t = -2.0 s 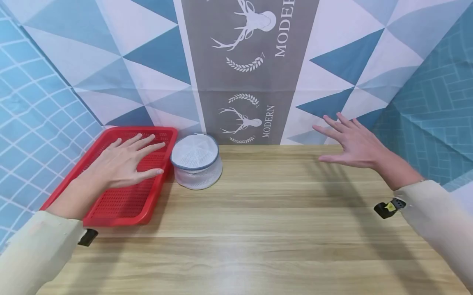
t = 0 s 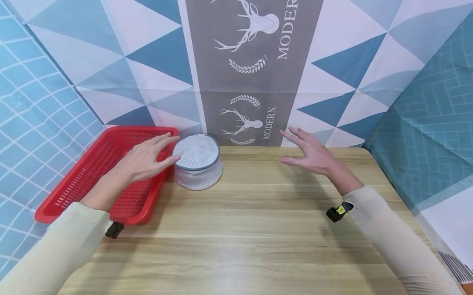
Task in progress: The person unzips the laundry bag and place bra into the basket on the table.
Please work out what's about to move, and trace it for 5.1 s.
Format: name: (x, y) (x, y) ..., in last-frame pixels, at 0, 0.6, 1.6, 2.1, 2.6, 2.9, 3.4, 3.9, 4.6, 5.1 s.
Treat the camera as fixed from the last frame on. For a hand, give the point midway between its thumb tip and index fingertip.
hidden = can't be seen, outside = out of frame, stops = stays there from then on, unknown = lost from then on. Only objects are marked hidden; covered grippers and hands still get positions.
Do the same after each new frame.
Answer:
left hand: (172, 149) (174, 146) (177, 145) (180, 144) (179, 142) (180, 141) (182, 141) (185, 142) (187, 149) (187, 156)
right hand: (278, 145) (267, 142) (254, 142) (249, 141) (243, 137) (241, 138) (232, 141) (224, 145) (214, 149) (209, 151)

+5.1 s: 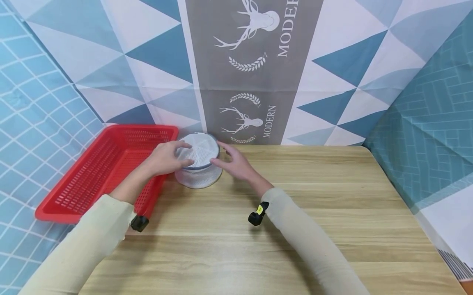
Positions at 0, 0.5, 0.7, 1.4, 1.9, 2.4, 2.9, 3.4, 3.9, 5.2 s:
white mesh laundry bag: (198, 160) (198, 160) (198, 160) (198, 161) (200, 162) (202, 165) (207, 168) (209, 169) (207, 169) (211, 172)
left hand: (187, 155) (186, 161) (185, 162) (186, 163) (187, 164) (190, 167) (194, 170) (197, 171) (191, 158) (197, 165)
right hand: (209, 150) (204, 154) (204, 155) (205, 157) (207, 159) (211, 162) (215, 165) (218, 168) (216, 162) (220, 169)

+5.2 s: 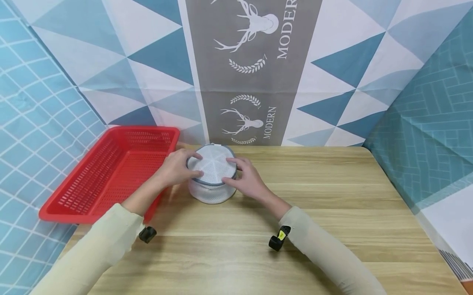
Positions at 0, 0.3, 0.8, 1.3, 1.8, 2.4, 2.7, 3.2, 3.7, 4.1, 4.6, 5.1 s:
white mesh laundry bag: (211, 173) (214, 174) (214, 174) (214, 173) (216, 175) (223, 178) (224, 178) (225, 178) (226, 179) (230, 180) (236, 181) (243, 184)
left hand: (198, 166) (199, 166) (199, 159) (199, 159) (202, 162) (208, 165) (208, 165) (207, 162) (208, 167) (212, 170) (218, 173) (226, 175)
right hand: (220, 169) (222, 170) (224, 166) (221, 170) (223, 171) (230, 174) (233, 175) (232, 176) (232, 180) (237, 181) (243, 183) (251, 184)

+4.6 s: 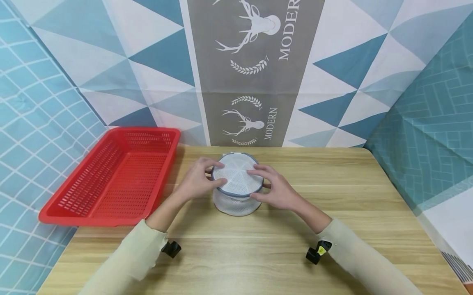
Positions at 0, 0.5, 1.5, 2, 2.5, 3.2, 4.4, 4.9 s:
white mesh laundry bag: (237, 183) (244, 185) (251, 188) stops
left hand: (219, 174) (227, 177) (228, 176) (223, 173) (226, 178) (226, 178) (225, 186) (227, 183)
right hand: (244, 184) (252, 186) (263, 189) (257, 193) (252, 203) (253, 204) (262, 199) (255, 201)

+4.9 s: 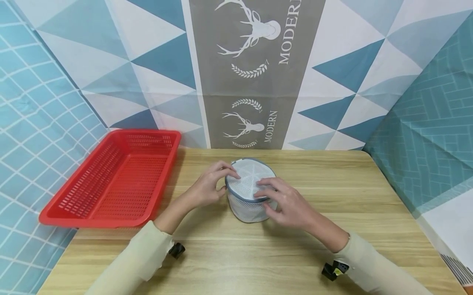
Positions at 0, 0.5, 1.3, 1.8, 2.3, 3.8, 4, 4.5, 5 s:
left hand: (228, 185) (228, 186) (229, 190) (231, 195) (228, 186) (227, 190) (228, 192) (226, 190) (229, 186)

